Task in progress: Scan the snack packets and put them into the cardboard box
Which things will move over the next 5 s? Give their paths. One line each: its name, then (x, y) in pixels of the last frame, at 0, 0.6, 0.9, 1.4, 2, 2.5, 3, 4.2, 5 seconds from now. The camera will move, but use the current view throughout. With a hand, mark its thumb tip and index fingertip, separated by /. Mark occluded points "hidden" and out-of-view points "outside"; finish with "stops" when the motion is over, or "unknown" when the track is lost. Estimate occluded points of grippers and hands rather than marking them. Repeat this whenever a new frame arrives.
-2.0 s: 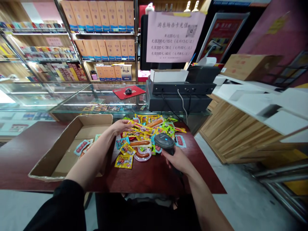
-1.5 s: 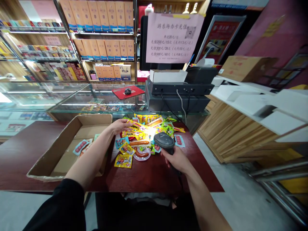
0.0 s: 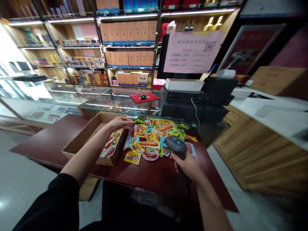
handheld barcode scanner: (176, 146) (198, 155) (196, 155) (173, 153) (165, 153) (165, 153) (165, 150) (191, 155) (201, 163)
long yellow sausage packet: (110, 131) (94, 143) stops
small blue snack packet: hidden (168, 142) (166, 143) (147, 134) (145, 139) (146, 138) (140, 129) (107, 131) (107, 131)
left hand: (134, 123)/(132, 123) (166, 144)/(165, 137) (163, 143)/(162, 139) (147, 136)/(144, 133) (144, 140)/(141, 135) (144, 140)/(142, 135) (138, 130)/(135, 126) (167, 134)/(162, 131) unknown
right hand: (169, 153)/(172, 157) (190, 162)/(193, 166) (188, 163)/(190, 167) (168, 162)/(171, 164) (161, 161)/(164, 162) (160, 161)/(164, 163) (160, 159)/(163, 160) (184, 163)/(187, 166) (194, 170)/(197, 174)

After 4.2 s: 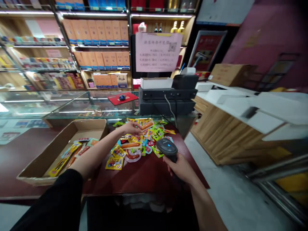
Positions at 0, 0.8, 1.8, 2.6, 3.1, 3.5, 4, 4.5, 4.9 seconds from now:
handheld barcode scanner: (167, 148) (176, 153) (144, 151) (143, 151) (138, 147) (135, 146) (166, 149) (177, 152) (178, 154)
small green snack packet: (157, 133) hidden (127, 138) (127, 138) (94, 128) hidden hidden hidden hidden
right hand: (162, 157)/(166, 159) (171, 162)/(174, 164) (139, 160)/(142, 161) (139, 160)/(142, 161) (133, 156)/(138, 157) (131, 156)/(137, 159) (160, 157)/(164, 159) (171, 160)/(174, 163) (172, 162)/(176, 164)

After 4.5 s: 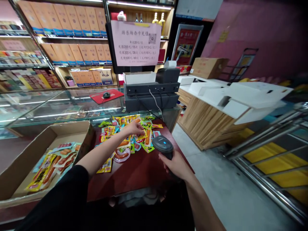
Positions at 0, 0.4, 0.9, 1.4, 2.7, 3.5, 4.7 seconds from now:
handheld barcode scanner: (164, 146) (165, 147) (145, 146) (127, 146) (122, 145) (132, 145) (145, 144)
small yellow snack packet: (141, 137) (141, 137) (122, 138) (111, 137) (98, 134) hidden hidden
small yellow snack packet: (95, 140) (95, 140) (95, 140) (95, 140) (95, 140) (95, 140) (113, 135)
left hand: (146, 135)/(143, 131) (141, 137)/(144, 133) (125, 136)/(122, 132) (109, 138)/(103, 136) (95, 133)/(88, 132) (98, 133)/(93, 132) (123, 141)/(119, 135)
right hand: (158, 155)/(162, 157) (159, 156)/(163, 157) (141, 156)/(145, 157) (122, 156)/(127, 156) (118, 156)/(124, 158) (127, 157)/(133, 157) (141, 154)/(145, 156)

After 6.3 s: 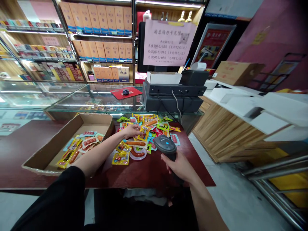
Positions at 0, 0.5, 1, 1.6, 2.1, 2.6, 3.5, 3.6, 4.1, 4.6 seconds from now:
handheld barcode scanner: (166, 146) (153, 142) (148, 142) (175, 147) (165, 146) (163, 143) (161, 138) (162, 137) (161, 139) (144, 136)
small yellow snack packet: (143, 133) (112, 124) hidden hidden hidden hidden hidden hidden hidden hidden
long yellow sausage packet: hidden hidden (134, 134) (134, 134) (136, 134) (137, 132) (140, 130) (141, 129) (136, 126) (87, 128)
left hand: (146, 135)/(140, 131) (113, 126)/(109, 123) (92, 129)/(89, 127) (141, 131)/(137, 128) (130, 135)/(131, 133) unknown
right hand: (160, 155)/(164, 158) (148, 152)/(153, 155) (144, 152)/(149, 154) (168, 156)/(172, 158) (160, 155)/(164, 158) (158, 152)/(162, 154) (156, 148)/(161, 148) (156, 147)/(161, 148) (155, 148)/(160, 149) (140, 147)/(146, 150)

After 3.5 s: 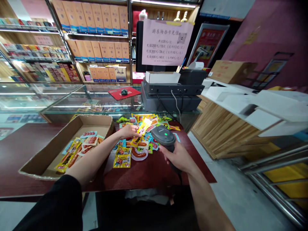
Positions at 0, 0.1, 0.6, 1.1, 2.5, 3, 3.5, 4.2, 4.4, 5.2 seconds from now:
handheld barcode scanner: (164, 137) (164, 137) (163, 139) (146, 137) (181, 142) (181, 143) (176, 145) (174, 145) (167, 142) (149, 140)
long yellow sausage packet: (141, 130) (142, 130) (137, 126) (88, 130) (73, 154) stops
small blue snack packet: (149, 137) (149, 137) (149, 137) hidden (150, 136) (152, 131) (155, 132) (153, 135) (142, 131) (84, 135)
right hand: (158, 148)/(163, 148) (159, 147)/(164, 148) (158, 148)/(162, 149) (142, 148)/(148, 151) (175, 151)/(175, 149) (175, 153)/(178, 153) (172, 154)/(175, 154) (170, 153)/(173, 155) (163, 151)/(167, 153) (145, 150)/(151, 151)

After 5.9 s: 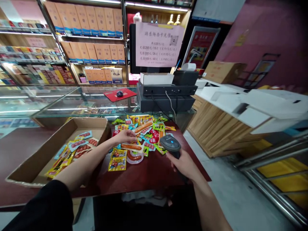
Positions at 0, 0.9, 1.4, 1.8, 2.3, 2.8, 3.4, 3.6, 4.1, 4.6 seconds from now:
handheld barcode scanner: (170, 145) (163, 146) (158, 148) (159, 148) (154, 145) (140, 144) (162, 145) (167, 147) (163, 146) (161, 147)
long sausage packet with clear front and yellow back: (131, 147) (130, 125) (133, 126) (134, 126) (120, 119) (61, 131) stops
left hand: (139, 141)/(136, 138) (130, 125)/(128, 122) (130, 126)/(130, 123) (132, 126)/(130, 123) (118, 119)/(116, 117) (48, 127)/(49, 126) (128, 125)/(126, 124) (138, 132)/(136, 130) (138, 143)/(128, 145) (138, 145)/(131, 141)
right hand: (165, 153)/(169, 156) (159, 154)/(162, 156) (154, 157)/(157, 159) (155, 157)/(158, 159) (150, 155)/(155, 156) (136, 155)/(142, 156) (157, 154)/(162, 156) (162, 156)/(166, 157) (159, 155)/(163, 158) (157, 155)/(161, 159)

